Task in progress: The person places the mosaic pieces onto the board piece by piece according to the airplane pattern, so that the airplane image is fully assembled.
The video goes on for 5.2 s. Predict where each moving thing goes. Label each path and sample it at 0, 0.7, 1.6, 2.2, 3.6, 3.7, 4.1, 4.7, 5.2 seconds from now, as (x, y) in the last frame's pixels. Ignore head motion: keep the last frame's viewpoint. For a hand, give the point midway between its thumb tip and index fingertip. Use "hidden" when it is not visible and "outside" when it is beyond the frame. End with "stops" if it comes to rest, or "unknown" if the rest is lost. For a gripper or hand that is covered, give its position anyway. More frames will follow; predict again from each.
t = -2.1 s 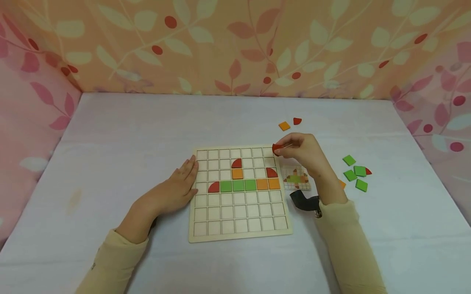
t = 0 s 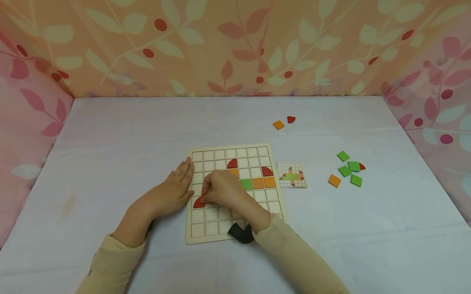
green square tile: (356, 180) (356, 180) (356, 180) hidden (349, 175) (345, 172) (325, 168) (286, 166) (249, 176)
right hand: (200, 201) (201, 201) (290, 180) (353, 179) (353, 176) (351, 174) (331, 166) (289, 165) (251, 175)

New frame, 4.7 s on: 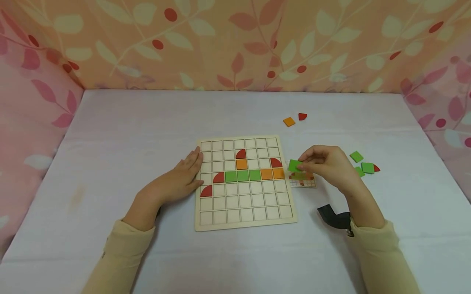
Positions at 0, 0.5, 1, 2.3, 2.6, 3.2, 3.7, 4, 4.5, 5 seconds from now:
green square tile: (296, 166) (256, 175) (227, 185) (219, 189) stops
right hand: (298, 165) (259, 173) (229, 184) (223, 189) (240, 183) (298, 168) (328, 161) (347, 162) (358, 166) (358, 171)

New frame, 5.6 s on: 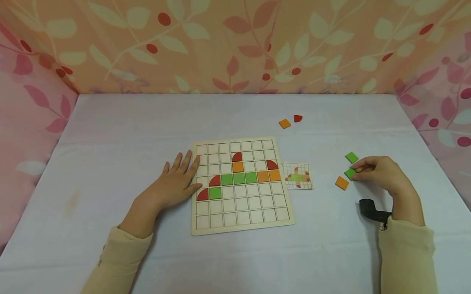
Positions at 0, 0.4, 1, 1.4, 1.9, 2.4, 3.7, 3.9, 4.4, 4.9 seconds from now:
green square tile: (350, 174) (351, 174) (345, 171) (337, 165) (323, 165) (300, 171) (246, 184) (240, 187) (231, 191) (228, 192)
right hand: (352, 174) (351, 174) (349, 167) (341, 162) (326, 162) (302, 169) (247, 183) (240, 186) (233, 190) (231, 192)

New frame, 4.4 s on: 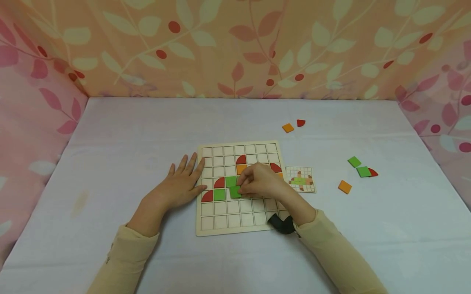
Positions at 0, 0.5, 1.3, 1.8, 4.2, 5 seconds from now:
green square tile: (364, 171) (364, 171) (364, 171) (364, 171) (360, 169) (335, 158)
right hand: (237, 192) (235, 194) (262, 182) (303, 165) (364, 166) (339, 156)

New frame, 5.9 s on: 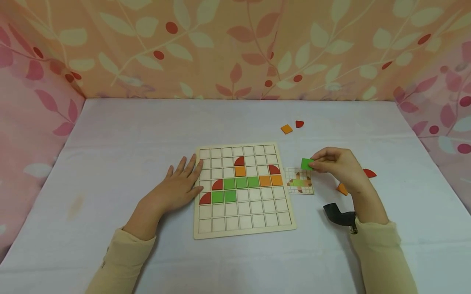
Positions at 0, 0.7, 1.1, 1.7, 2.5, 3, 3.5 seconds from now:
green square tile: (308, 164) (279, 176) (268, 180) (246, 193) (242, 195) stops
right hand: (312, 162) (282, 174) (270, 179) (250, 191) (247, 195) (258, 187) (298, 170)

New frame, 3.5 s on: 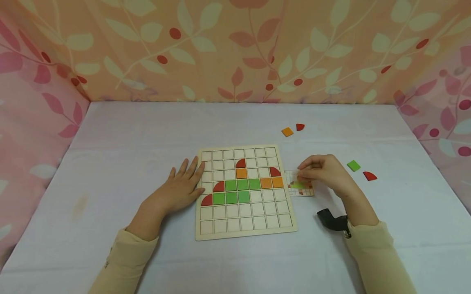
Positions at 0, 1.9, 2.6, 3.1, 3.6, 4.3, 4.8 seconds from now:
green square tile: (354, 166) (353, 165) (353, 166) (351, 166) (342, 160) (321, 162) (300, 168)
right hand: (299, 172) (353, 165) (355, 168) (353, 165) (344, 159) (325, 160) (305, 166)

